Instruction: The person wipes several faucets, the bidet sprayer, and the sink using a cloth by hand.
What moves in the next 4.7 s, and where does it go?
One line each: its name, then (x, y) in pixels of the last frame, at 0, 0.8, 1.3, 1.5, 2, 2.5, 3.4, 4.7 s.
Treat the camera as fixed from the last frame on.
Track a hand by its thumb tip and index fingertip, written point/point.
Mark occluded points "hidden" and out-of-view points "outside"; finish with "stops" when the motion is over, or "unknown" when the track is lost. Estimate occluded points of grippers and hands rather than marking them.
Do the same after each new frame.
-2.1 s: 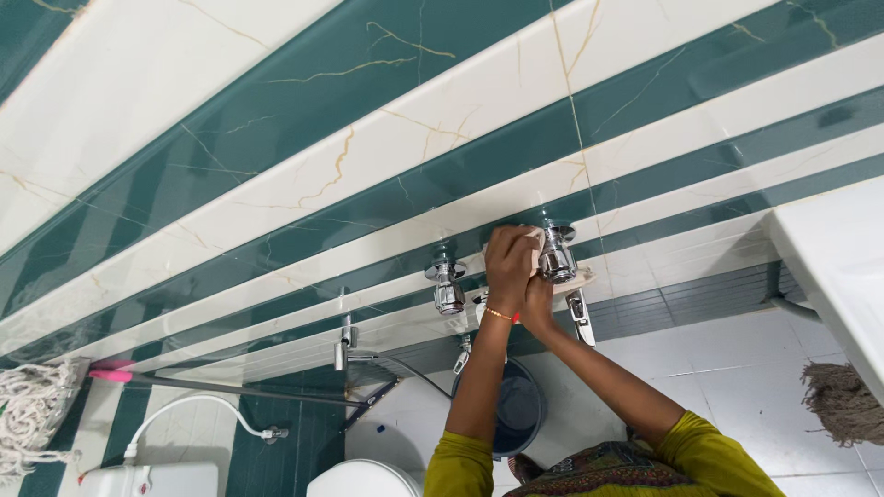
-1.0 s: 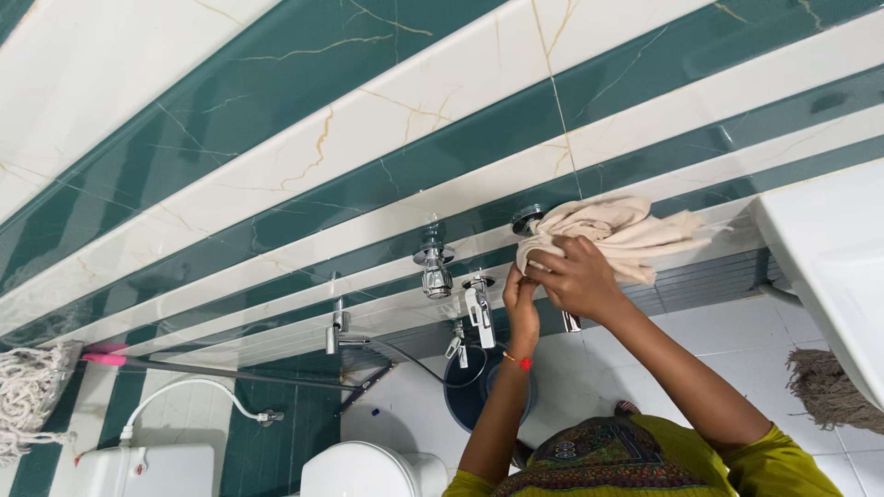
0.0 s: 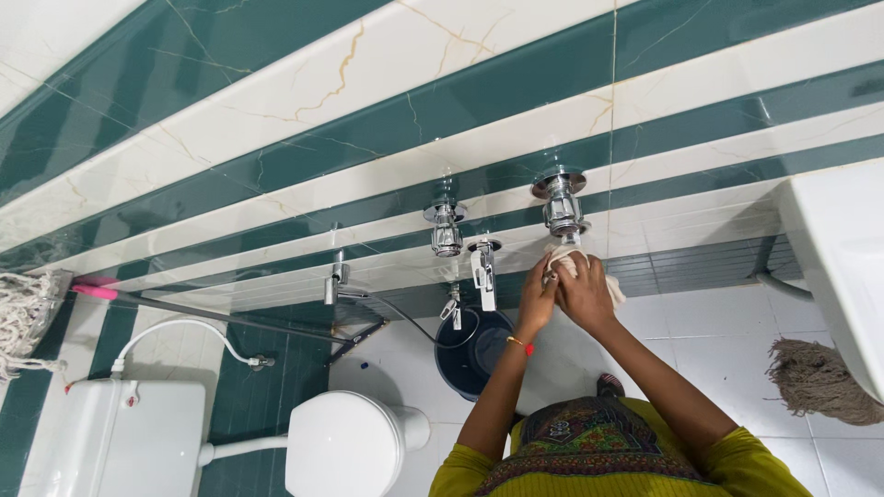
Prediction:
beige cleaning cloth: (573, 262) (577, 292) (568, 302) (561, 318) (550, 281) (559, 292) (584, 245) (662, 346)
left hand: (557, 276)/(548, 252) (574, 271)/(560, 254) (566, 300)/(556, 285) (556, 301)/(544, 287) (537, 244)/(525, 245) (563, 245)/(562, 240) (573, 279)/(555, 247) (540, 258)/(540, 255)
right hand: (557, 286)/(555, 263) (574, 284)/(581, 260) (566, 317)/(571, 289) (580, 327)/(574, 306) (637, 356)/(626, 346) (604, 281)/(592, 280) (581, 240)/(591, 227) (711, 350)/(675, 327)

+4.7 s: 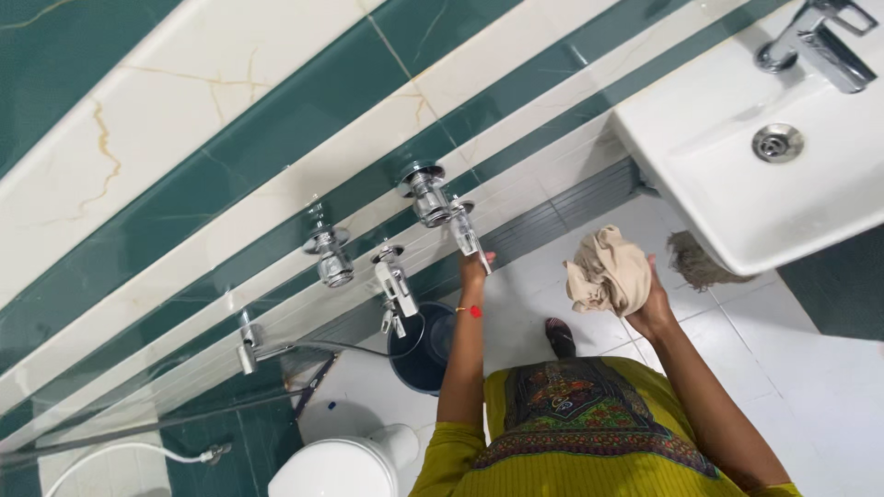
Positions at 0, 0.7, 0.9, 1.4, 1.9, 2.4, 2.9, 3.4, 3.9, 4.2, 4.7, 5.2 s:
beige cleaning cloth: (608, 272) (773, 217) (820, 125) (748, 58) (714, 54) (695, 62) (674, 60) (715, 68) (722, 99) (735, 131) (730, 114) (714, 139)
left hand: (475, 235)/(475, 232) (451, 293)/(448, 294) (436, 316)/(426, 318) (424, 276)/(404, 267) (421, 262)/(421, 276) (598, 177)/(571, 157) (658, 93)/(671, 45) (700, 72)/(733, 45) (719, 80)/(740, 51) (715, 160)/(746, 131) (704, 124)/(717, 90) (702, 124)/(697, 105)
right hand: (647, 258)/(613, 250) (789, 229)/(796, 196) (807, 152)/(839, 99) (729, 95)/(743, 47) (715, 83)/(713, 39) (702, 88)/(690, 52) (661, 105)/(666, 59) (695, 90)/(712, 60) (704, 106)/(716, 82) (710, 183)/(739, 139) (710, 123)/(720, 89) (710, 120)/(707, 100)

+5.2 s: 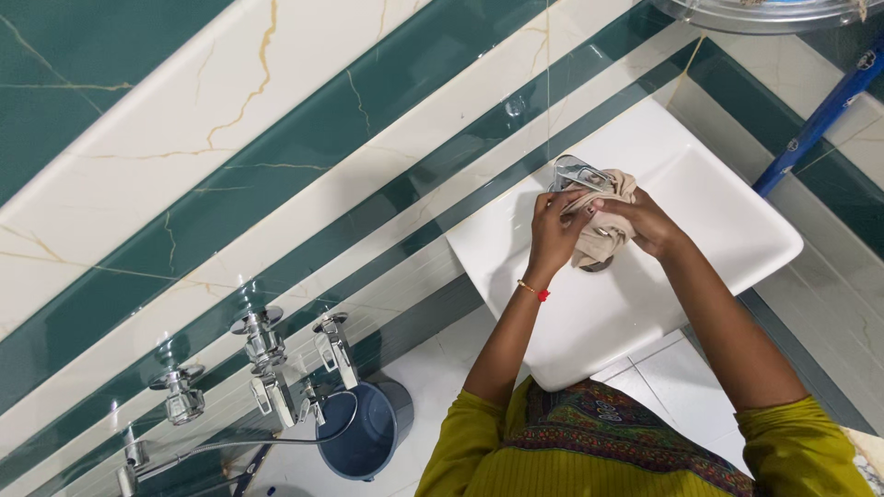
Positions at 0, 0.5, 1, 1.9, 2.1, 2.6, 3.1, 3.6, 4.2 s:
beige cleaning cloth: (602, 224) (606, 215) (520, 190) (576, 152) (573, 133) (566, 199) (608, 134) (603, 102) (562, 139)
left hand: (588, 211)/(582, 193) (559, 233)/(564, 223) (513, 202)/(508, 186) (558, 213)/(540, 198) (590, 198)/(556, 173) (565, 181)/(538, 155) (579, 162)/(569, 150) (563, 159)/(568, 164) (567, 183)/(569, 185)
right hand: (595, 206)/(596, 184) (571, 255)/(587, 211) (521, 227)/(521, 181) (580, 194)/(558, 167) (560, 166)/(539, 131) (568, 190)/(564, 161) (602, 151)/(606, 116) (610, 126)/(608, 91) (568, 168)/(558, 135)

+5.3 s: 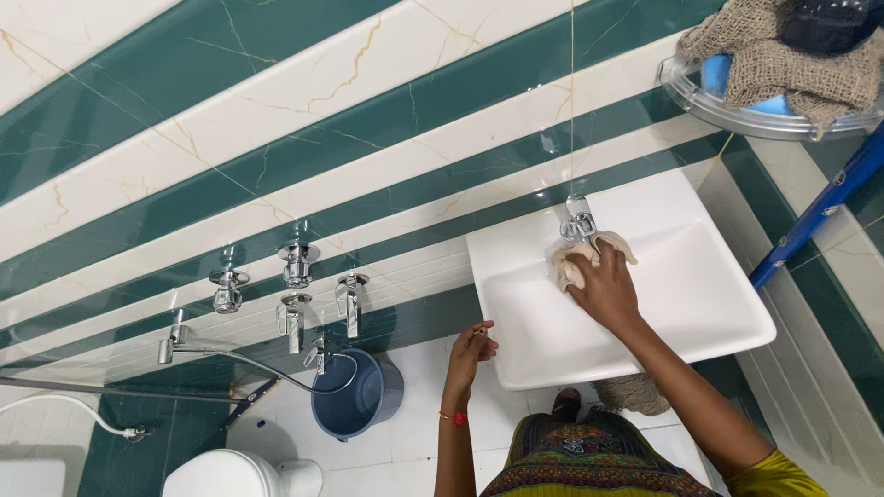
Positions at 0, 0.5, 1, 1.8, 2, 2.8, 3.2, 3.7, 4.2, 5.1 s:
beige cleaning cloth: (583, 260) (598, 262) (601, 191) (643, 256) (583, 240) (647, 237) (581, 182) (689, 180) (641, 260) (405, 271)
left hand: (481, 334)/(491, 327) (465, 357)/(473, 346) (450, 371)/(457, 358) (461, 370)/(468, 359) (456, 371)/(464, 360) (457, 382)/(464, 367) (477, 397)/(483, 383) (500, 417)/(505, 407) (463, 437)/(466, 423) (399, 438)/(402, 431)
right hand: (573, 287)/(577, 258) (618, 234)/(605, 226) (610, 192)/(613, 177) (609, 295)/(607, 273) (556, 264)/(550, 253) (640, 267)/(643, 244) (579, 194)/(583, 165) (686, 209)/(705, 179) (637, 272)/(651, 249) (408, 298)/(393, 279)

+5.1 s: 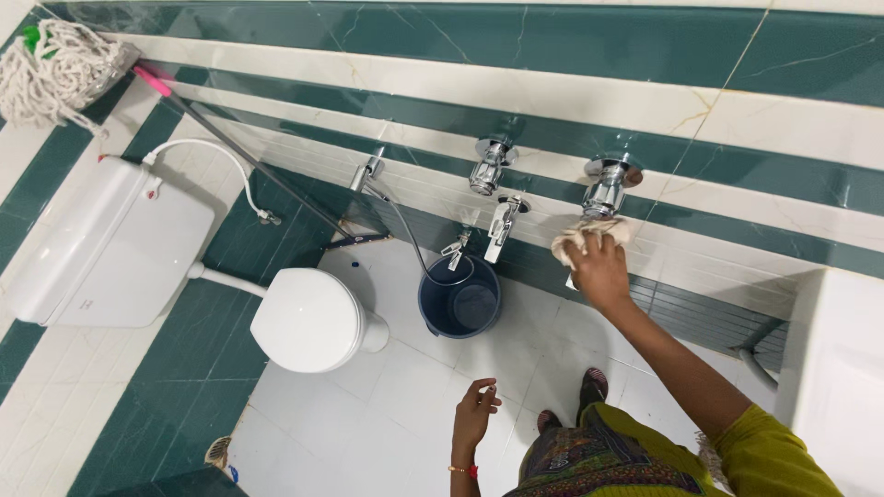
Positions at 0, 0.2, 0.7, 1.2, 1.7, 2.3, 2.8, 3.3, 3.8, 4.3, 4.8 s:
beige cleaning cloth: (587, 239) (569, 241) (587, 275) (575, 283) (564, 273) (576, 277) (581, 244) (581, 247) (582, 184) (592, 207) (558, 187)
left hand: (491, 385)/(493, 379) (520, 350)/(515, 342) (562, 297)/(563, 277) (554, 301)/(550, 276) (545, 306)/(530, 274) (556, 304)/(547, 265) (557, 295)/(556, 274) stops
right hand: (572, 266)/(570, 239) (560, 263)/(561, 238) (588, 279)/(595, 265) (559, 283)/(587, 279) (564, 265)/(575, 256) (555, 279)/(584, 266) (551, 262)/(550, 238) (575, 241)/(583, 229) (543, 217)/(539, 191) (595, 211)/(604, 194) (520, 205)/(523, 187)

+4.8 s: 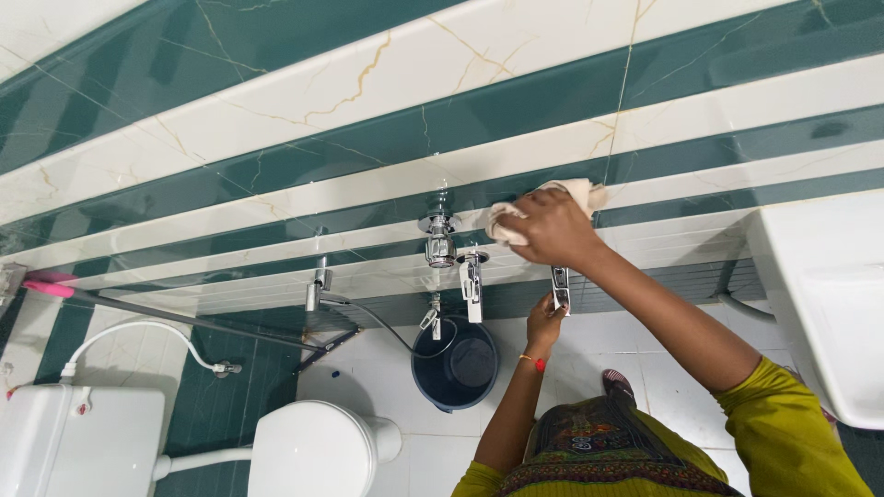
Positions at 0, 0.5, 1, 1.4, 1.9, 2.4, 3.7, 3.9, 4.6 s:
beige cleaning cloth: (546, 207) (541, 240) (581, 223) (593, 203) (596, 216) (609, 235) (592, 233) (586, 260) (555, 260)
right hand: (513, 238)/(511, 219) (583, 230)/(561, 215) (596, 222)/(581, 212) (523, 237)/(535, 209) (525, 224)/(545, 207) (566, 256)/(572, 243) (620, 214)/(616, 200) (588, 255)/(593, 235) (548, 263)/(569, 261)

